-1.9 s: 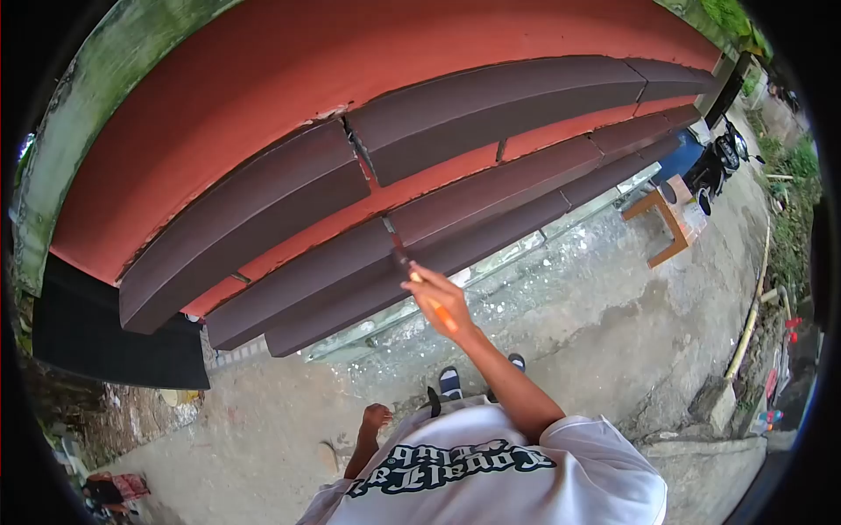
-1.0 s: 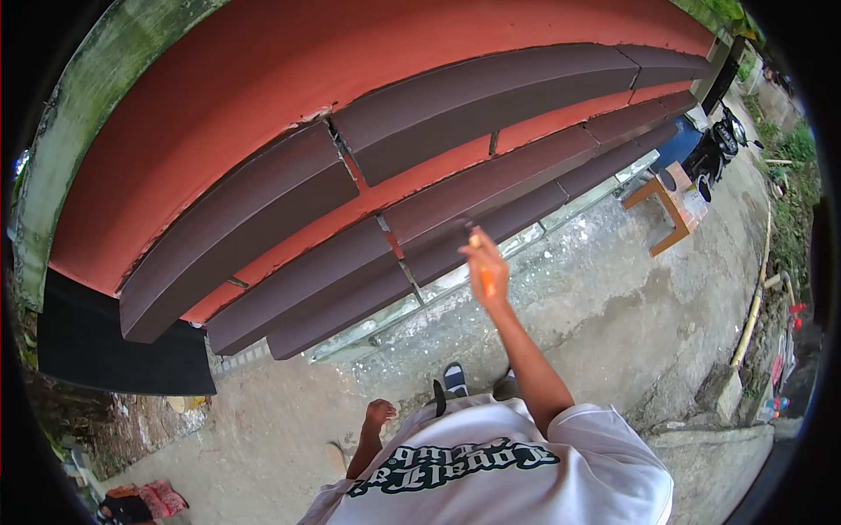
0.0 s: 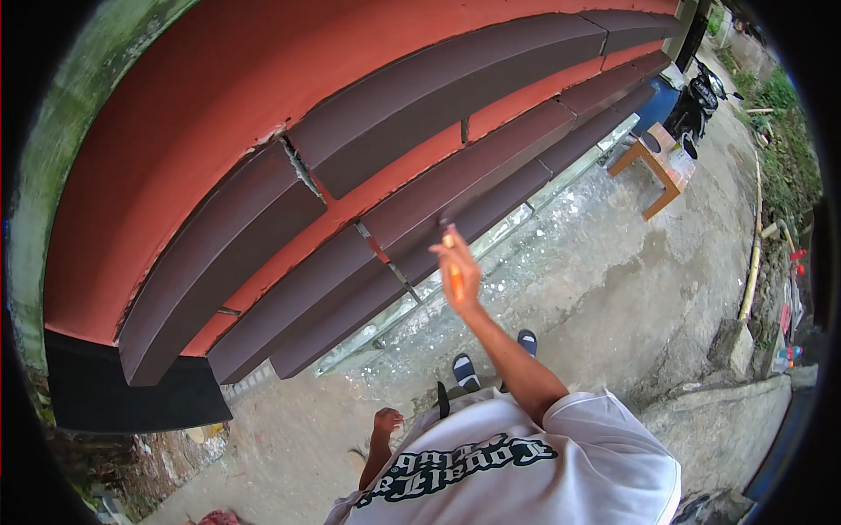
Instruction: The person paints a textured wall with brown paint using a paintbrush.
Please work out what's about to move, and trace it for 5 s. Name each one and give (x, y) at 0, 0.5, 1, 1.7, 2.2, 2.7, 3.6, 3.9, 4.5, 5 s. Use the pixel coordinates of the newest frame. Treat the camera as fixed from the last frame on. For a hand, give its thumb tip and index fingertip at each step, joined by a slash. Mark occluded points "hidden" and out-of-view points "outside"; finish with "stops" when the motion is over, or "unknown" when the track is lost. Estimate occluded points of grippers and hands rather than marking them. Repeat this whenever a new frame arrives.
orange-handled paintbrush: (452, 256) (481, 244) (434, 277) (456, 254) (477, 240) (453, 256) (421, 285) (480, 228) (463, 149) (377, 213)
left hand: (394, 410)/(398, 412) (392, 394)/(396, 395) (400, 403)/(405, 405) (396, 397)/(401, 399) (394, 389)/(399, 391) (399, 417)/(403, 418) (401, 414)/(407, 415) (406, 426)/(413, 425) (448, 427)/(455, 423) (491, 429)/(497, 424)
right hand: (443, 253)/(436, 246) (473, 239)/(465, 233) (429, 282)/(420, 279) (449, 254)/(442, 251) (472, 242)/(465, 239) (443, 257)/(437, 257) (413, 286)/(405, 288) (471, 227)/(461, 226) (454, 154)/(459, 152) (378, 224)/(372, 216)

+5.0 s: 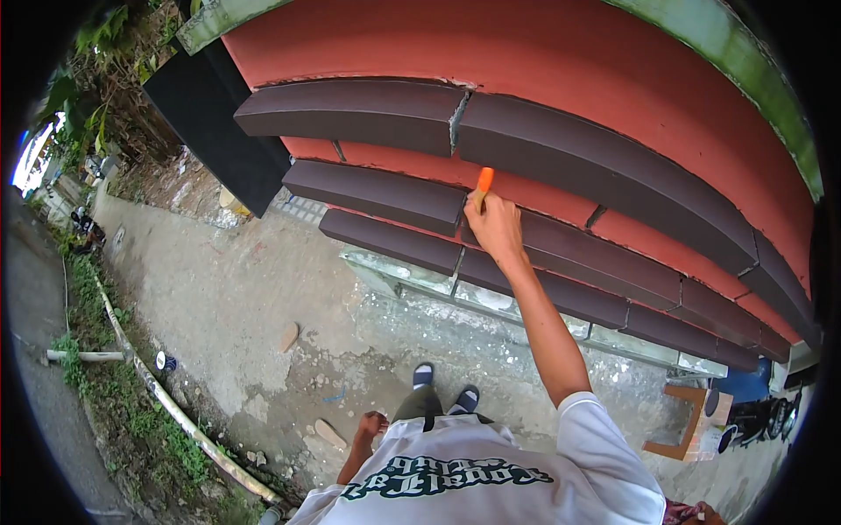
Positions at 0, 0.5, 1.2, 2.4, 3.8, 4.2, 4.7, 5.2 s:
orange-handled paintbrush: (480, 197) (568, 216) (546, 208) (667, 259) (636, 247) (681, 268) (622, 245) (697, 278)
left hand: (379, 413)/(386, 417) (380, 403)/(386, 406) (384, 391)/(387, 395) (425, 387)/(427, 391) (442, 368)/(443, 372) (437, 350)/(438, 355) (461, 350)/(461, 354) (471, 352)/(471, 356)
right hand: (472, 204)/(475, 196) (562, 209)/(567, 212) (540, 202)/(541, 203) (662, 256)/(660, 254) (631, 245)/(633, 242) (672, 259)/(672, 267) (616, 242)/(619, 241) (696, 280)/(701, 274)

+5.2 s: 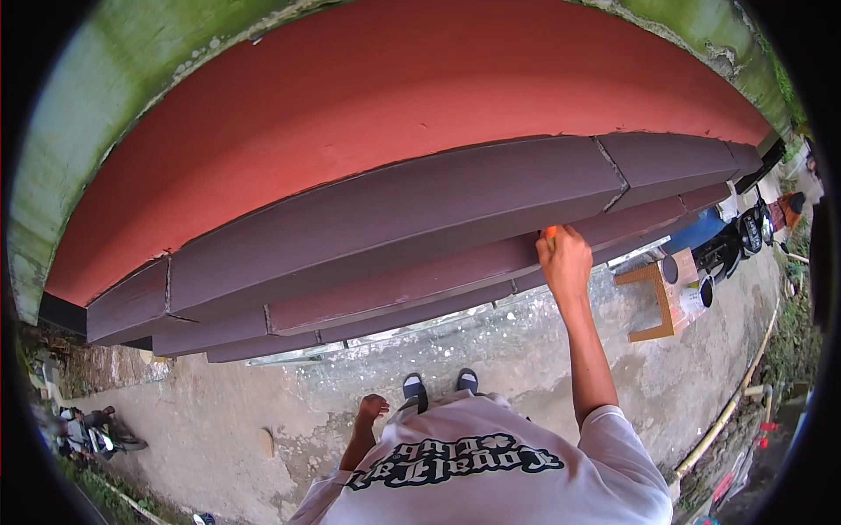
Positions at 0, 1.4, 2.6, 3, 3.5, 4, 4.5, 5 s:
orange-handled paintbrush: (548, 236) (509, 246) (525, 243) (515, 256) (419, 265) (425, 263) (453, 262) (431, 277)
left hand: (382, 397)/(386, 400) (369, 388)/(373, 391) (369, 395)/(374, 397) (363, 396)/(367, 398) (350, 411)/(355, 413) (362, 429)/(367, 430) (373, 444)/(380, 446) (360, 450)/(366, 450)
right hand: (547, 239)/(551, 228) (487, 245)/(492, 245) (516, 239)/(525, 238) (494, 254)/(496, 252) (418, 269)/(425, 257) (404, 264)/(413, 261) (455, 265)/(461, 251) (407, 282)/(414, 278)

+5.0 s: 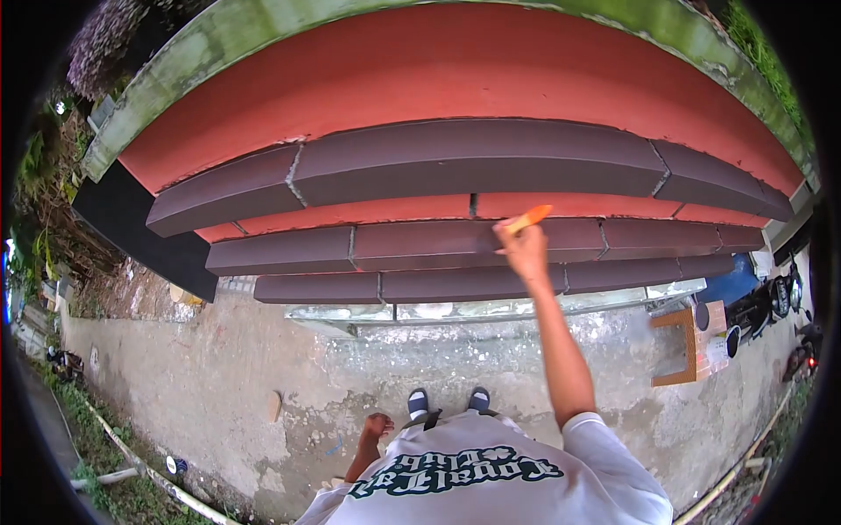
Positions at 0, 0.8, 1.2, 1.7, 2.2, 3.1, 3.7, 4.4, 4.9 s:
orange-handled paintbrush: (518, 226) (346, 224) (480, 209) (348, 222) (424, 219) (563, 211) (593, 211) (554, 298) (592, 294)
left hand: (385, 416)/(390, 418) (353, 421)/(359, 423) (340, 411)/(345, 414) (340, 424)/(347, 426) (346, 419)/(351, 422) (394, 420)/(397, 422) (405, 420)/(409, 423) (405, 407)/(408, 410) (394, 420)/(396, 423)
right hand: (499, 224)/(502, 226) (336, 227)/(343, 224) (473, 210)/(483, 217) (337, 223)/(345, 223) (427, 228)/(430, 229) (562, 221)/(567, 221) (581, 211)/(582, 213) (549, 287)/(554, 291) (591, 282)/(597, 277)

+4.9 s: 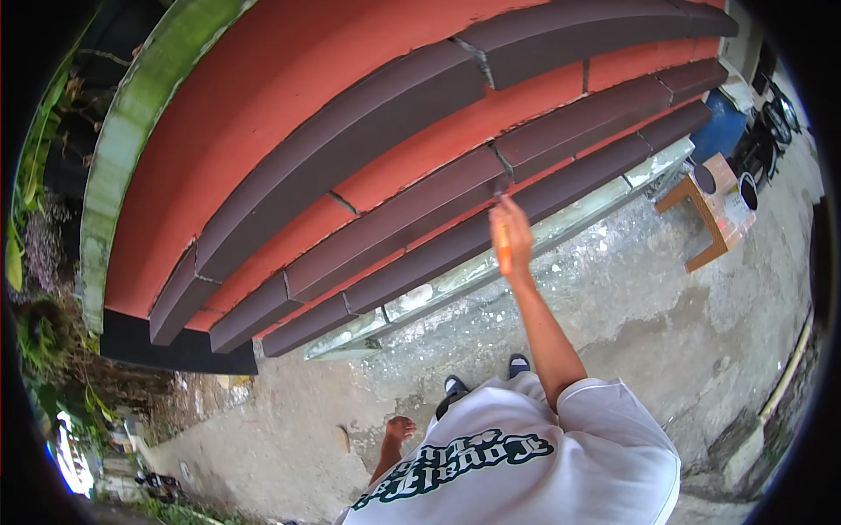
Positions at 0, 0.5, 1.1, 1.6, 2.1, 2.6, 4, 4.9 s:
orange-handled paintbrush: (502, 228) (524, 217) (513, 215) (512, 214) (479, 236) (510, 229) (436, 253) (365, 298)
left hand: (406, 417)/(410, 418) (398, 399)/(403, 402) (394, 414)/(399, 415) (391, 405)/(395, 406) (398, 406)/(403, 408) (400, 405)/(406, 407) (377, 416)/(382, 418) (352, 425)/(358, 426)
right hand: (496, 216)/(499, 208) (519, 205)/(519, 199) (507, 204)/(506, 199) (510, 204)/(509, 199) (471, 230)/(470, 226) (502, 220)/(502, 214) (433, 253)/(429, 250) (362, 297)/(359, 296)

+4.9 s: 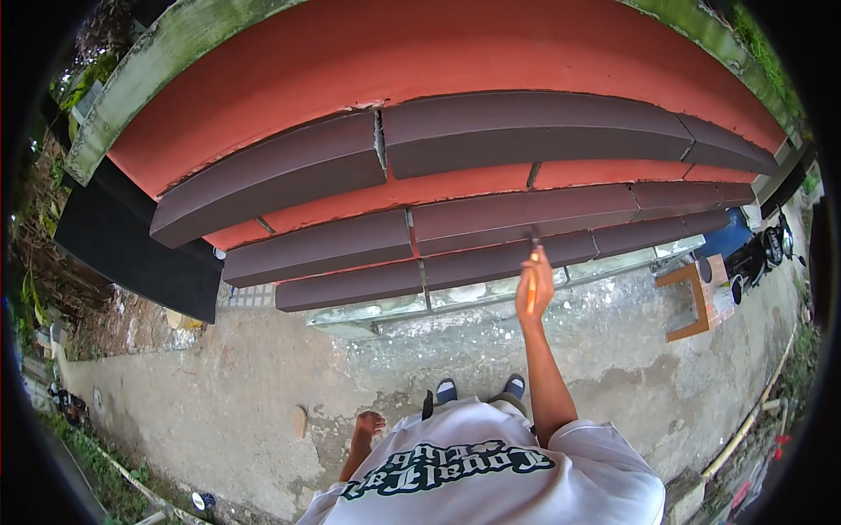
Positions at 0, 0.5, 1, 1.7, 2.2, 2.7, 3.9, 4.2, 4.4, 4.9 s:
orange-handled paintbrush: (534, 269) (420, 293) (434, 290) (433, 289) (439, 281) (407, 296) (610, 261) (642, 321) (675, 353) (726, 401)
left hand: (375, 413)/(381, 415) (374, 416)/(379, 418) (365, 416)/(370, 416) (364, 421)/(370, 422) (364, 418)/(369, 419) (368, 426)/(373, 427) (384, 406)/(387, 408) (412, 401)/(414, 404) (444, 385)/(445, 387) (555, 358)/(554, 364)
right hand: (529, 267)/(526, 266) (419, 293)/(418, 294) (431, 288)/(432, 287) (424, 286)/(423, 283) (432, 278)/(433, 273) (406, 296)/(405, 291) (606, 256)/(604, 253) (642, 315)/(638, 309) (676, 348)/(671, 340) (728, 397)/(728, 388)

